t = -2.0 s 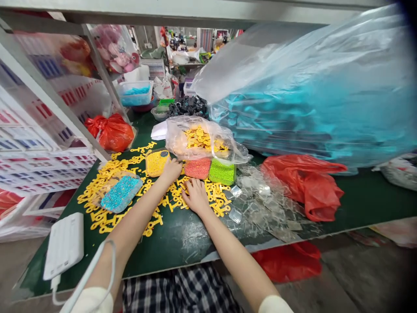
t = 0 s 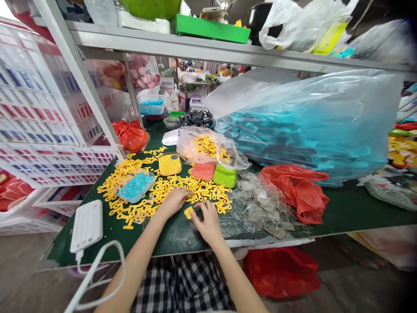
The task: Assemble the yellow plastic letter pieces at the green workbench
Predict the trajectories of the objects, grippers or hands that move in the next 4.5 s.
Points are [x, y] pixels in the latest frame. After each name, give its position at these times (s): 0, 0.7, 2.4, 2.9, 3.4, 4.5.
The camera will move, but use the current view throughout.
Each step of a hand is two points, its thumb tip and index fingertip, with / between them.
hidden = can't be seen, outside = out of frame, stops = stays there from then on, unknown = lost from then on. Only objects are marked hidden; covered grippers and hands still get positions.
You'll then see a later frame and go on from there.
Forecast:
yellow plastic frame piece with ring handle: [189, 212] [190, 221] stops
left hand: [185, 197]/[193, 198] [185, 224]/[188, 226] unknown
right hand: [190, 210]/[192, 207] [184, 228]/[191, 220] [185, 229]/[187, 216] [187, 227]/[188, 216] stops

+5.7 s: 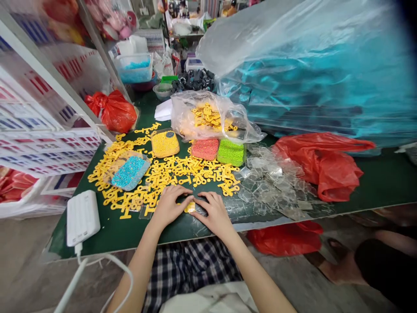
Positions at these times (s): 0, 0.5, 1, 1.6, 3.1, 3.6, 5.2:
left hand: [192, 195]/[192, 194] [167, 141]/[164, 144] [173, 145]/[169, 147] [194, 198]/[194, 199] [172, 146]/[170, 148] [190, 203]/[190, 203] unknown
right hand: [190, 212]/[191, 200] [190, 213]/[192, 200] [189, 212]/[193, 199] [192, 212]/[193, 201] [191, 212]/[192, 206] [191, 212]/[192, 208] [197, 203]/[194, 200]

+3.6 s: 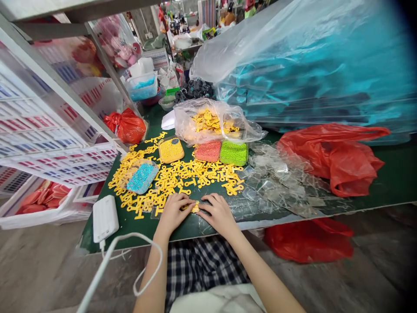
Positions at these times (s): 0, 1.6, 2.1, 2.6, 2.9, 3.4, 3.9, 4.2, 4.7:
right hand: [197, 212]/[197, 208] [201, 203]/[199, 201] [202, 209]/[199, 205] [198, 210]/[198, 208] stops

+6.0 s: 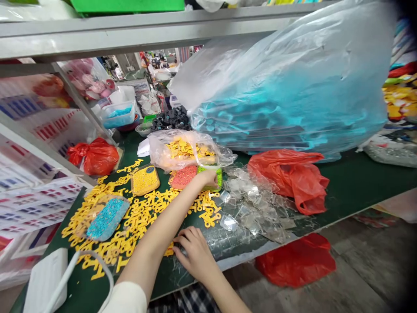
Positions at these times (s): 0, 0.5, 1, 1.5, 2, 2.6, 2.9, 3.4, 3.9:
small clear plastic cover: hidden hidden hidden hidden [222, 229] [240, 228] [228, 219] [201, 237] [172, 251]
left hand: [216, 188]/[214, 187] [204, 189]/[204, 189] [170, 253]/[172, 253] [169, 258]/[173, 252] [170, 257]/[172, 258] [210, 183]/[212, 182] [221, 219]/[221, 215] [197, 232]/[202, 242] [165, 260]/[168, 239]
right hand: [174, 247]/[173, 243] [175, 249]/[172, 246] [175, 261]/[169, 259] [174, 262]/[168, 261] [213, 224]/[211, 217] [230, 227]/[237, 215] [229, 223]/[236, 213] [205, 234]/[202, 226] [168, 248]/[171, 237]

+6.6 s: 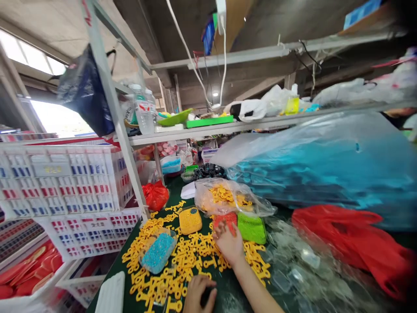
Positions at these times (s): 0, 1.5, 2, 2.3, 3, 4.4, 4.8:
left hand: [213, 289]/[213, 287] [247, 268]/[240, 275] [251, 277]/[245, 284] [221, 254]/[218, 261] [216, 277]/[215, 271] [220, 279]/[217, 274] [220, 279]/[216, 273]
right hand: [227, 221]/[214, 225] [239, 225]/[237, 225] [245, 224]/[244, 224] [249, 221]/[248, 224] [224, 228]/[224, 230] unknown

